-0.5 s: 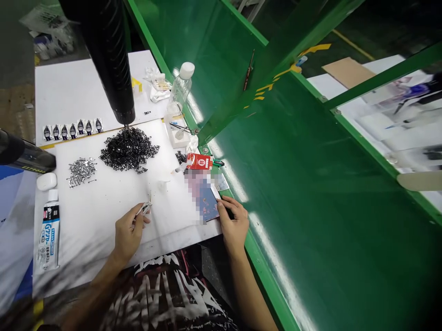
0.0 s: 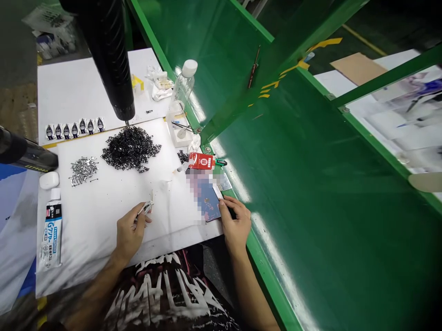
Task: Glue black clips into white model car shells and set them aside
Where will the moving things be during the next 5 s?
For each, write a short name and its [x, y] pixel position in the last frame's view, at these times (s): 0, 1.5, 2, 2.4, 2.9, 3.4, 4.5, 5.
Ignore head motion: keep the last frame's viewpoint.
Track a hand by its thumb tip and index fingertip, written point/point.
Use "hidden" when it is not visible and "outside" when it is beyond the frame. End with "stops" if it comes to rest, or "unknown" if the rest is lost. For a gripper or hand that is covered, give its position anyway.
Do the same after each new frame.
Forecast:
white model car shell: [144, 210] [145, 204] [150, 209] [145, 212] [143, 202] [148, 203] [281, 198] [272, 207]
left hand: [144, 210]/[150, 204] [144, 210]/[150, 204] [142, 213]/[147, 207] [142, 216]/[138, 208] [143, 217]/[145, 205] [139, 211]/[143, 204] [97, 185]/[102, 190] [105, 114]/[103, 114]
right hand: [218, 202]/[218, 201] [219, 202]/[217, 199] [156, 217]/[153, 202] [148, 216]/[143, 213] [147, 214]/[145, 214] [151, 215]/[145, 222] [275, 203]/[284, 213] unknown

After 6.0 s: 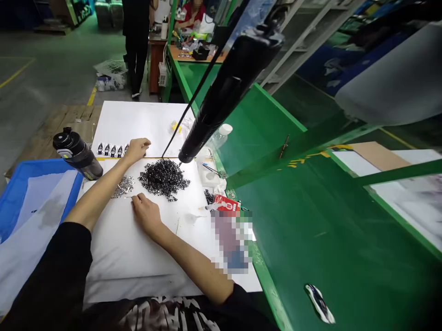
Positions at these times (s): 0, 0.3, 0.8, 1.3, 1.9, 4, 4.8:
white model car shell: [146, 146] [143, 199] [149, 231] [154, 264] [182, 257] [172, 240] [172, 240]
small translucent glue bottle: [190, 219] [190, 219] [190, 219] [190, 219] [190, 219] [206, 270] [206, 265]
tiny silver part: hidden hidden [131, 188] [155, 229] [179, 242] hidden hidden
left hand: [149, 137]/[150, 146] [147, 182]/[150, 189] outside [156, 246]/[159, 259] [185, 241]/[182, 241] [186, 246]/[172, 224] [186, 246]/[172, 226]
right hand: [135, 202]/[133, 205] [133, 200]/[131, 200] [137, 203]/[129, 200] [157, 230]/[152, 230] [184, 240]/[181, 243] [196, 256]/[198, 271] [197, 250]/[198, 266]

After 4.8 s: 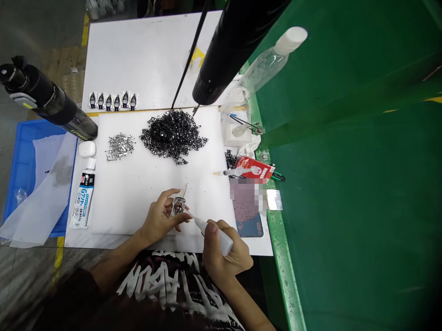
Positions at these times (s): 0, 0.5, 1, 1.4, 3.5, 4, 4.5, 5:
small translucent glue bottle: [217, 237] [212, 242] [205, 184] [196, 178] stops
thin dark pick tool: hidden hidden hidden hidden [199, 203] [201, 203] [333, 118] [306, 117]
left hand: [194, 215]/[180, 190] [194, 215]/[179, 190] [190, 206]/[179, 189] [186, 202]/[181, 192] [189, 205]/[186, 192] [188, 205]/[186, 193] [180, 202]/[189, 193] [182, 201]/[190, 193]
right hand: [207, 222]/[206, 239] [201, 226]/[201, 239] [208, 188]/[204, 180] [195, 192]/[190, 178] [208, 210]/[214, 200] [213, 212]/[229, 207] [320, 99]/[316, 99] [296, 104]/[290, 100]

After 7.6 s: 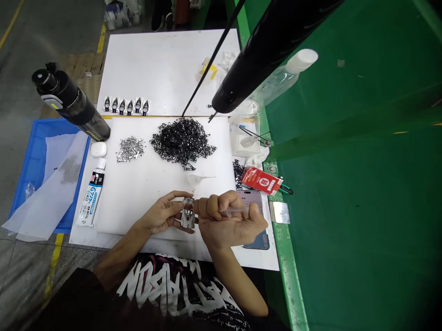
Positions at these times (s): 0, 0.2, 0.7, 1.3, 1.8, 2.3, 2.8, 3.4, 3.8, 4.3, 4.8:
clear syringe with orange needle: [235, 211] [234, 212] [231, 222] [254, 222] [233, 212] [229, 211] [232, 212] [253, 187] stops
small black clip: hidden hidden hidden hidden hidden hidden hidden hidden hidden [199, 164] [210, 212]
right hand: [255, 201]/[223, 213] [256, 199]/[222, 214] [263, 226]/[224, 232] [301, 219]/[252, 225] [256, 201]/[229, 215] [251, 200]/[225, 213] [254, 199]/[226, 213] [284, 177]/[274, 183] [226, 160]/[218, 159] [200, 168]/[202, 170] [211, 207]/[212, 200]

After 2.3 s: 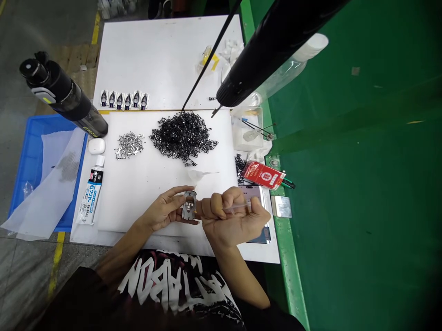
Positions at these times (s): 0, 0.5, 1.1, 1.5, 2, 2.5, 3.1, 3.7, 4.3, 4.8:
white model car shell: [189, 206] [189, 206] [189, 205] [190, 206] [188, 207] [190, 205] [189, 205] [189, 202] [197, 204] [199, 206]
clear syringe with orange needle: [233, 208] [236, 209] [258, 182] stops
small black clip: hidden hidden hidden hidden [200, 160] [213, 208] [194, 205] [189, 202] hidden hidden
left hand: [186, 197]/[193, 190] [186, 197]/[193, 190] [186, 196]/[193, 189] [185, 196]/[193, 189] [186, 196]/[194, 190] [186, 196]/[195, 190] [187, 196]/[193, 189] [187, 197]/[192, 189] [191, 204]/[187, 195] [195, 212]/[191, 211]
right hand: [256, 196]/[229, 209] [259, 195]/[230, 209] [290, 171]/[279, 177] [229, 155]/[220, 154] [202, 164]/[204, 165] [214, 204]/[214, 196] [199, 209]/[196, 209] [190, 212]/[183, 202] [197, 207]/[203, 209] [205, 207]/[201, 197]

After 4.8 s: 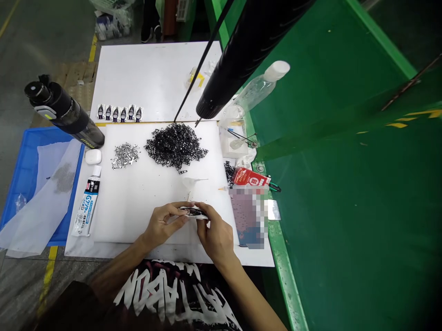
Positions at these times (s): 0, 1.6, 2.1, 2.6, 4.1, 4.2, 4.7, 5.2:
white model car shell: [139, 114] [139, 114] [129, 117] [132, 118] [184, 225] [185, 223] [183, 225] [176, 222]
left hand: [188, 218]/[185, 217] [147, 168]/[152, 164] [152, 108]/[144, 103] [143, 109]/[140, 118] [195, 233]/[200, 220] [196, 230]/[198, 207] [189, 215]/[188, 210] [178, 205]/[176, 208]

